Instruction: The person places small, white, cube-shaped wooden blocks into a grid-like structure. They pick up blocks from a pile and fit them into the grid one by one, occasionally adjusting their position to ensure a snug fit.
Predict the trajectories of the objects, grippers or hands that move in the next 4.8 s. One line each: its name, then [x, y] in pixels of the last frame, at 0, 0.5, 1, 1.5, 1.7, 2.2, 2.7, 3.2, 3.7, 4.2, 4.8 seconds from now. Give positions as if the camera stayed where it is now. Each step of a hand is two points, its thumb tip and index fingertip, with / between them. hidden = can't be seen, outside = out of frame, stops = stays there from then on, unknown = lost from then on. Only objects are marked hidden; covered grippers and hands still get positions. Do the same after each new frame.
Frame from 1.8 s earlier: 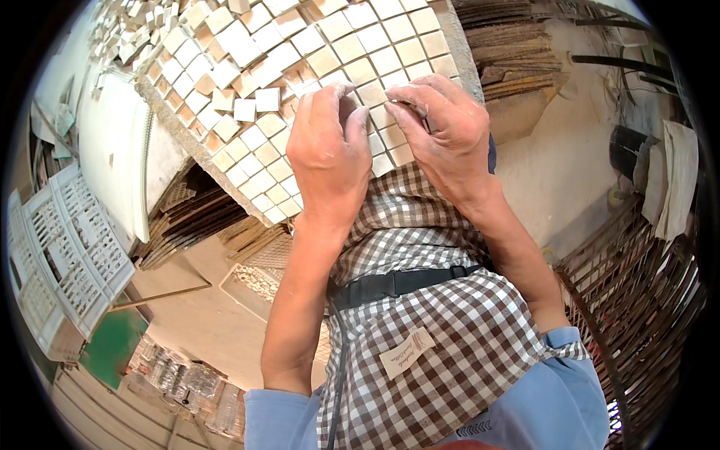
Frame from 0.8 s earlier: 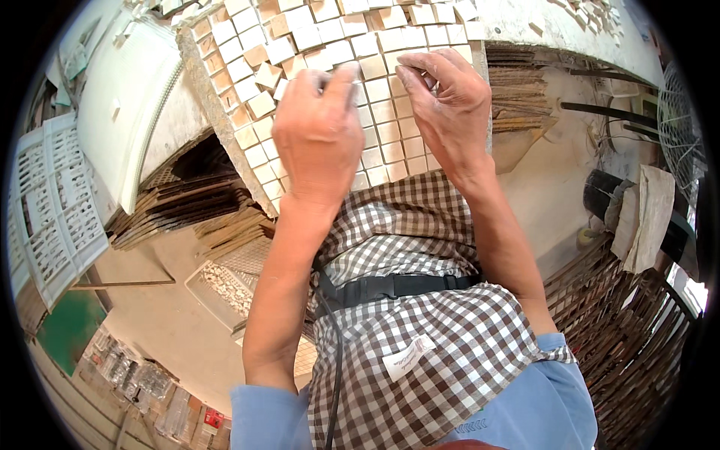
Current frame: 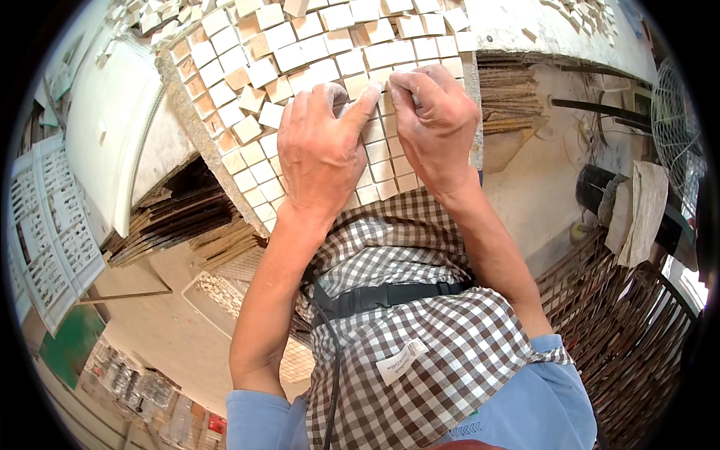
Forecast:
small white square block: [271, 115] [271, 115] [271, 115] [271, 115] [271, 115] [271, 115] [271, 115] [302, 120] [316, 130] [325, 127] [290, 142]
left hand: [357, 113]/[375, 89] [356, 116]/[372, 90] [354, 118]/[376, 90] [362, 105]/[379, 78] [365, 111]/[380, 81] [275, 122]/[263, 107] [289, 118]/[276, 100] [284, 134]/[284, 118] [314, 134]/[309, 118] [317, 139]/[314, 110] [266, 193]/[271, 158]
right hand: [394, 88]/[396, 83] [398, 77]/[397, 70] [417, 69]/[414, 58] [452, 55]/[448, 41] [423, 46]/[417, 30] [333, 86]/[325, 68] [337, 104]/[334, 90] [333, 116]/[332, 113] [343, 127]/[339, 117] [356, 118]/[352, 106] [353, 111]/[341, 101]

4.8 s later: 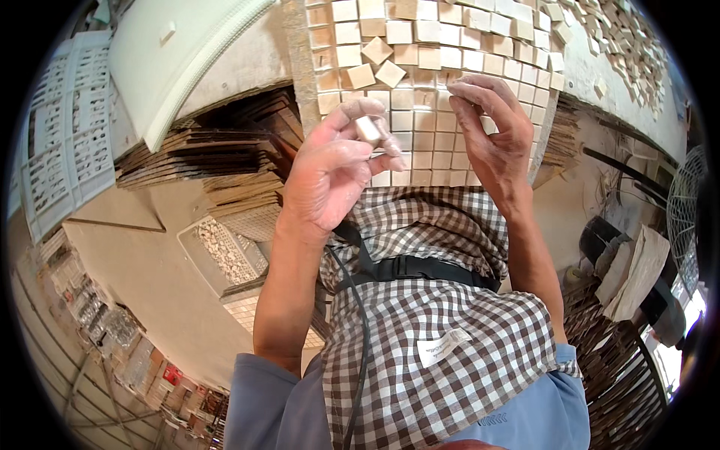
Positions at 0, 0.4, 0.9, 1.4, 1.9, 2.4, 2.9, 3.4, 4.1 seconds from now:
left hand: [360, 138]/[372, 108] [371, 83]/[349, 72] [368, 84]/[341, 76] [364, 88]/[334, 86] [363, 85]/[334, 86] [373, 92]/[362, 83] [368, 80]/[364, 73] [367, 80]/[370, 75] [383, 65]/[367, 42]
right hand: [453, 96]/[449, 84] [403, 81]/[409, 68] [397, 84]/[415, 79] [393, 85]/[414, 80] [389, 76]/[404, 79] [398, 85]/[405, 79] [393, 83]/[403, 85] [398, 81]/[405, 85] [436, 110]/[437, 104]

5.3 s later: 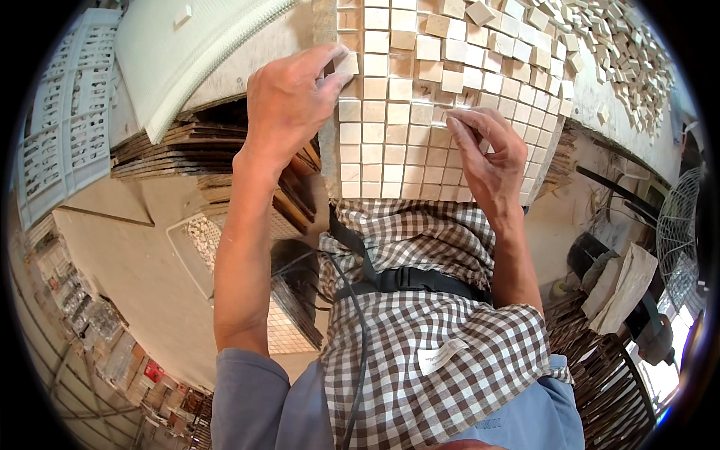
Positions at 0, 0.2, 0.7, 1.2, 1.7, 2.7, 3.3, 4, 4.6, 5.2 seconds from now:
small beige square block: [347, 64] [345, 79] [350, 65] stops
small white square block: hidden hidden hidden hidden [291, 110] [300, 121] [317, 108] hidden hidden hidden
small white square block: [428, 47] [428, 47] [428, 47] [428, 47] [405, 70] hidden hidden hidden hidden hidden
small cream square block: [403, 39] [403, 39] [403, 39] [403, 39] [403, 39] [403, 39] [403, 39] [404, 62] [395, 75] [404, 77]
left hand: [343, 73]/[341, 44] [342, 86]/[338, 63] [340, 73]/[346, 52] [346, 73]/[349, 53] [326, 89]/[315, 70] [327, 93]/[327, 93] [341, 89]/[333, 89] [361, 78]/[357, 73] [380, 66]/[398, 85] [377, 73]/[398, 86]
right hand: [452, 121]/[453, 116] [453, 121]/[455, 114] [451, 113]/[450, 103] [447, 68]/[447, 47] [402, 86]/[404, 67] [368, 96]/[364, 80] [422, 54]/[420, 41] [419, 65]/[419, 52] [415, 85]/[408, 66] [427, 86]/[420, 71]

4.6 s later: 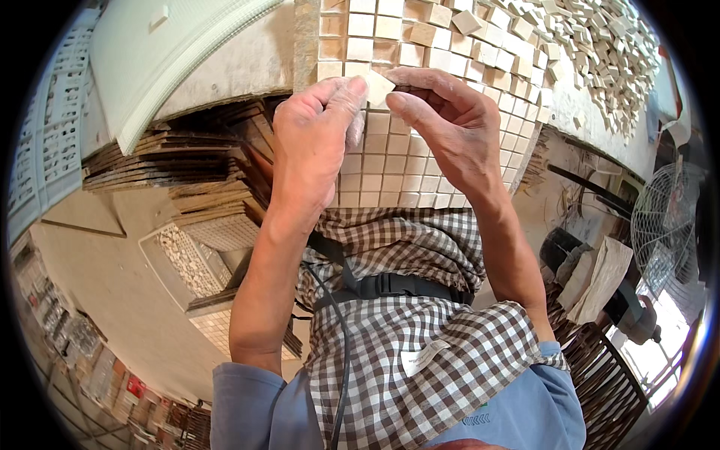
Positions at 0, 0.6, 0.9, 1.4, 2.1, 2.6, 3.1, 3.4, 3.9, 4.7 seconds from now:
small cream square block: [377, 87] [386, 89] [384, 107] [390, 115] [386, 127] [410, 138] [402, 138] [407, 144] [414, 146] hidden
left hand: [361, 77]/[377, 96] [358, 84]/[377, 96] [372, 106]/[375, 94] [376, 111]/[381, 93] [391, 127]/[394, 114] [387, 132]/[401, 134] [379, 134]/[392, 142] [381, 136]/[396, 145] [356, 115]/[402, 143] [404, 103]/[413, 101]
right hand: [395, 96]/[388, 76] [406, 97]/[399, 81] [393, 124]/[399, 95] [397, 133]/[402, 95] [392, 152]/[400, 119] [417, 142]/[407, 145] [423, 148]/[421, 131] [410, 163]/[420, 133] [414, 169]/[425, 141] [445, 81]/[451, 65]

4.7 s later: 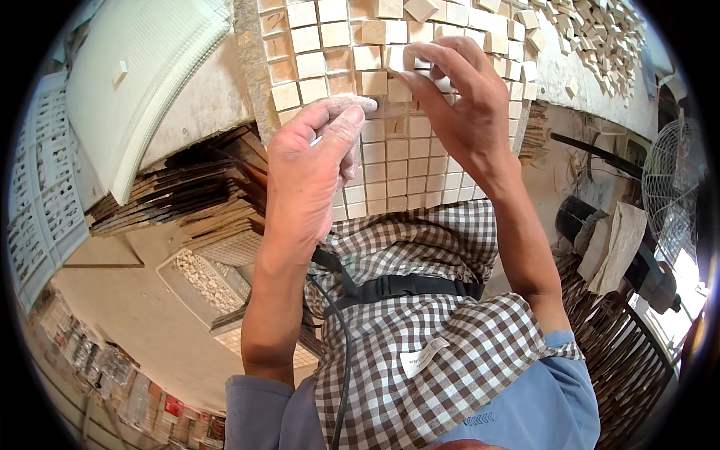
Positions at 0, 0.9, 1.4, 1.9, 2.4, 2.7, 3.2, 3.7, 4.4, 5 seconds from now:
small white square block: hidden [366, 175] [355, 153] [359, 154] [373, 165] [380, 177] [358, 174] [351, 169] [359, 175] [363, 177]
small cream square block: hidden hidden [397, 125] [398, 125] [396, 147] [403, 162] [399, 185] [391, 173] [396, 182] [398, 185]
small white square block: [397, 58] [382, 112] [372, 147] [373, 143] hidden hidden hidden hidden hidden hidden
small cream square block: hidden hidden [456, 37] [461, 43] [423, 132] [428, 139] [418, 160] [423, 123] [416, 104] [413, 103]
left hand: [358, 110]/[372, 104] [367, 109]/[400, 118] [330, 90]/[401, 103] [324, 95]/[397, 107] [364, 122]/[402, 122] [384, 134]/[411, 127] [400, 155]/[405, 160] [392, 145]/[391, 143] [398, 156]/[400, 153] [401, 158]/[403, 158]
right hand: [405, 74]/[409, 55] [390, 136]/[398, 136] [452, 52]/[454, 23] [458, 60]/[465, 43] [428, 153]/[430, 117] [441, 148]/[430, 131] [433, 141]/[419, 156] [427, 139]/[436, 114] [425, 114]/[425, 93] [421, 112]/[423, 108]

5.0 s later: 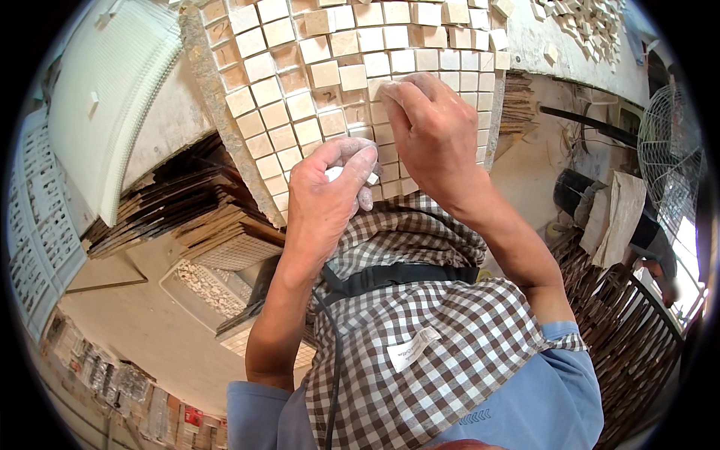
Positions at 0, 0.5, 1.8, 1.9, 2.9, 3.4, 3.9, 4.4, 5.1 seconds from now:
small white square block: [334, 173] [325, 184] hidden hidden hidden [338, 192] [340, 192] [333, 195] [194, 298]
small cream square block: [372, 178] [356, 157] hidden hidden [358, 205] [367, 186] [377, 178] hidden hidden
small white square block: hidden [331, 170] [335, 171] [337, 168] [373, 156] [381, 149] [384, 153] hidden hidden
left hand: [371, 149]/[376, 149] [311, 128]/[360, 132] [293, 134]/[354, 127] [294, 134]/[355, 127] [345, 158]/[365, 164] [324, 151]/[367, 157] [316, 150]/[368, 157] [320, 156]/[361, 157] [193, 292]/[193, 299]
right hand: [390, 97]/[391, 93] [382, 138]/[379, 123] [352, 183]/[347, 165] [354, 182]/[349, 164] [391, 147]/[376, 135] [398, 141]/[383, 126] [407, 154]/[380, 133] [373, 195]/[352, 174] [340, 176]/[327, 172]

